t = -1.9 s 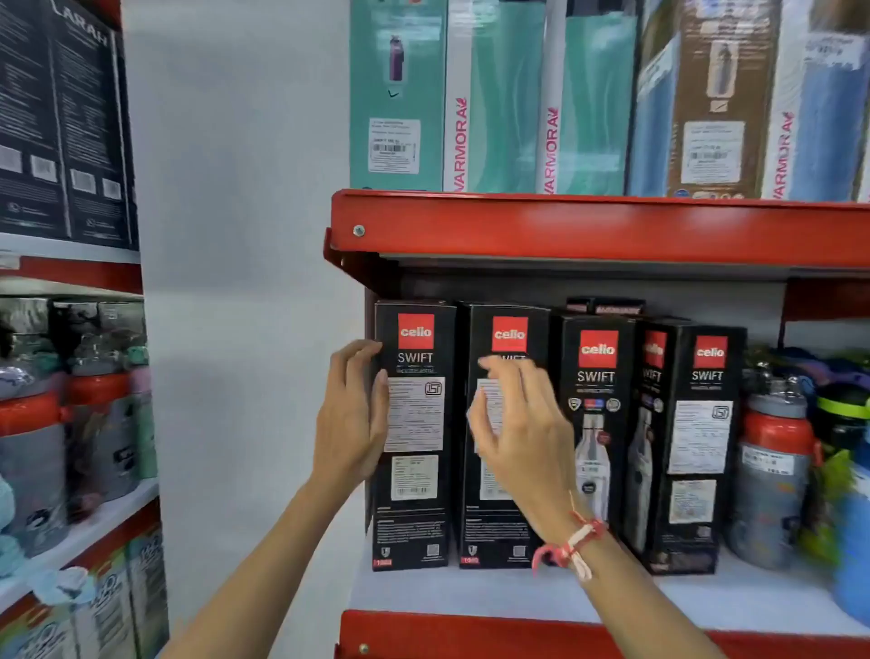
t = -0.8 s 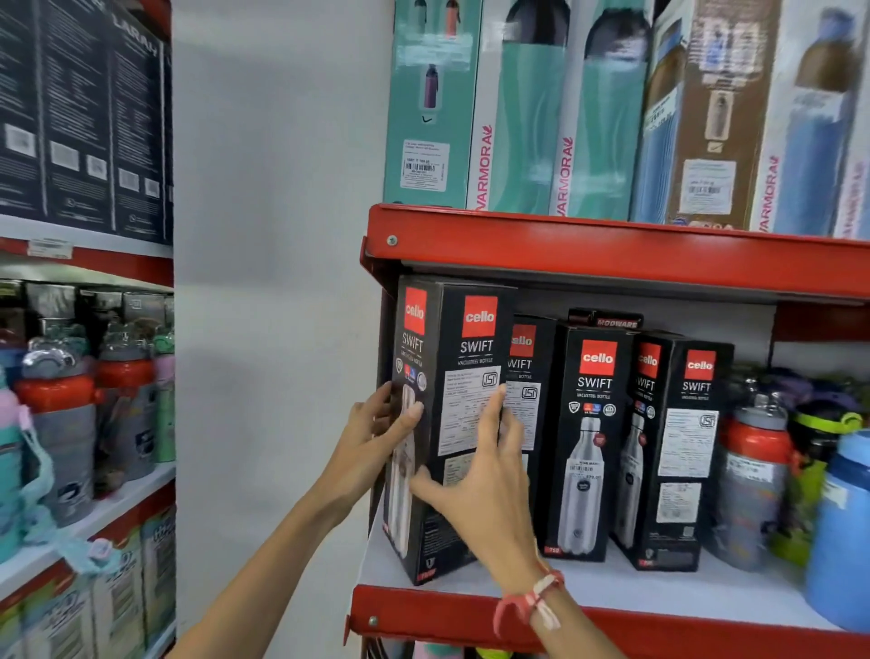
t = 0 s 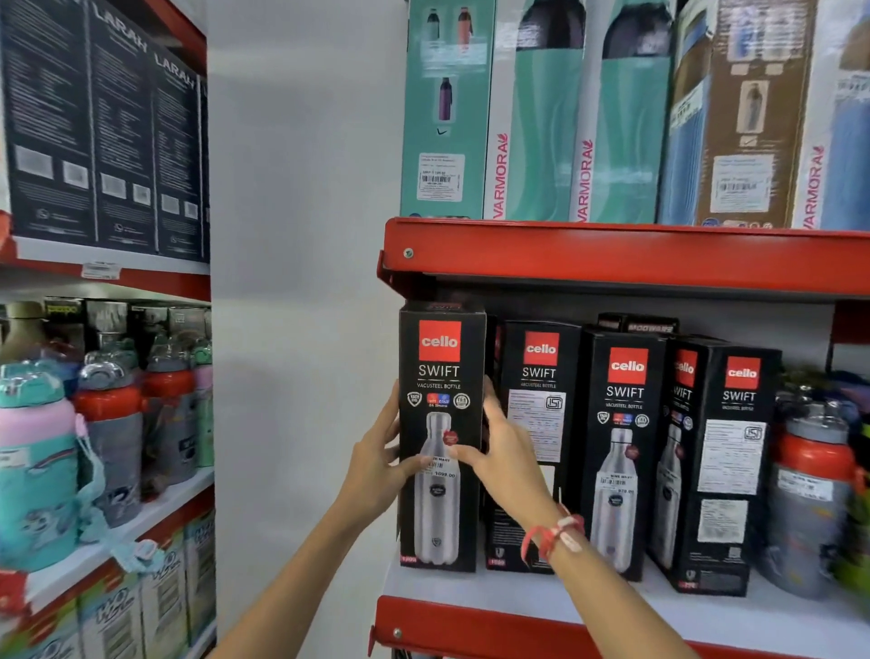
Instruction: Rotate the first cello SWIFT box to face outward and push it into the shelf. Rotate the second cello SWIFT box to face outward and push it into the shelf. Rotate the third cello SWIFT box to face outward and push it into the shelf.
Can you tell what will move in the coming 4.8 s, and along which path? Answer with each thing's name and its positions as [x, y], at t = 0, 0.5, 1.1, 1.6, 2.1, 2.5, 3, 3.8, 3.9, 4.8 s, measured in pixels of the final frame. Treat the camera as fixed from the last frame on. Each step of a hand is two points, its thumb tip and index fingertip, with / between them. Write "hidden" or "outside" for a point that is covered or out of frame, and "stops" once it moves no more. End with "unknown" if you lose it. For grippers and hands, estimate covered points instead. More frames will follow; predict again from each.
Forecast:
black cello SWIFT box: [536, 443] [536, 443] [542, 453] [595, 467] [554, 439] [538, 448] stops
left hand: [433, 455]/[402, 380] [432, 449]/[408, 385] [445, 453]/[431, 402] [574, 524]/[525, 406] [552, 485]/[503, 396] [519, 480]/[486, 407] [524, 480]/[494, 427] [720, 516]/[661, 452] [732, 525]/[664, 445] [704, 509]/[656, 435]
right hand: [445, 446]/[482, 368] [473, 426]/[491, 395] [500, 464]/[591, 396] [589, 498]/[672, 386] [568, 459]/[593, 364] [553, 454]/[582, 381] [612, 439]/[615, 414] [725, 493]/[796, 429] [739, 500]/[785, 423] [738, 490]/[739, 436]

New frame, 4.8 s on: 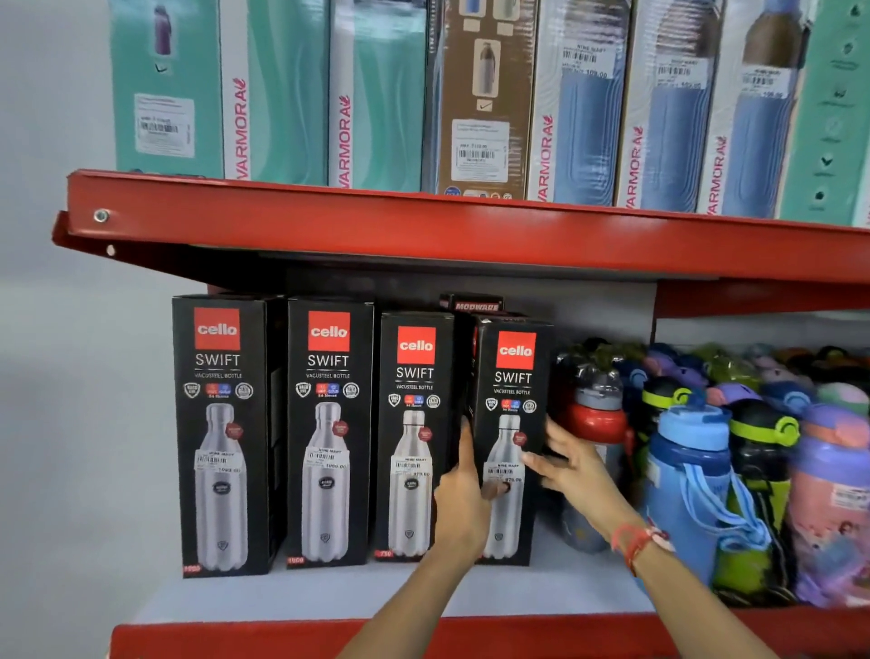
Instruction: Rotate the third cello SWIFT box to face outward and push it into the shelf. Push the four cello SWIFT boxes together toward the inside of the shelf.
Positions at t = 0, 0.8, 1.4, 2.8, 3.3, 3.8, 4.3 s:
black cello SWIFT box: [224, 435] [224, 435] [172, 457] [181, 458] stops
black cello SWIFT box: [329, 432] [329, 432] [329, 432] [321, 446] [314, 454] stops
black cello SWIFT box: [413, 436] [413, 436] [413, 436] [413, 436] [413, 436] [408, 441] [417, 457]
left hand: [496, 482]/[457, 414] [174, 522]/[139, 483] [103, 571]/[120, 512] [284, 562]/[265, 509] [263, 597]/[252, 543] [416, 521]/[373, 498] [404, 560]/[376, 516]
right hand: [523, 461]/[533, 409] [239, 532]/[271, 490] [183, 586]/[225, 506] [345, 558]/[357, 514] [357, 592]/[349, 543] [439, 530]/[452, 495] [443, 556]/[454, 503]

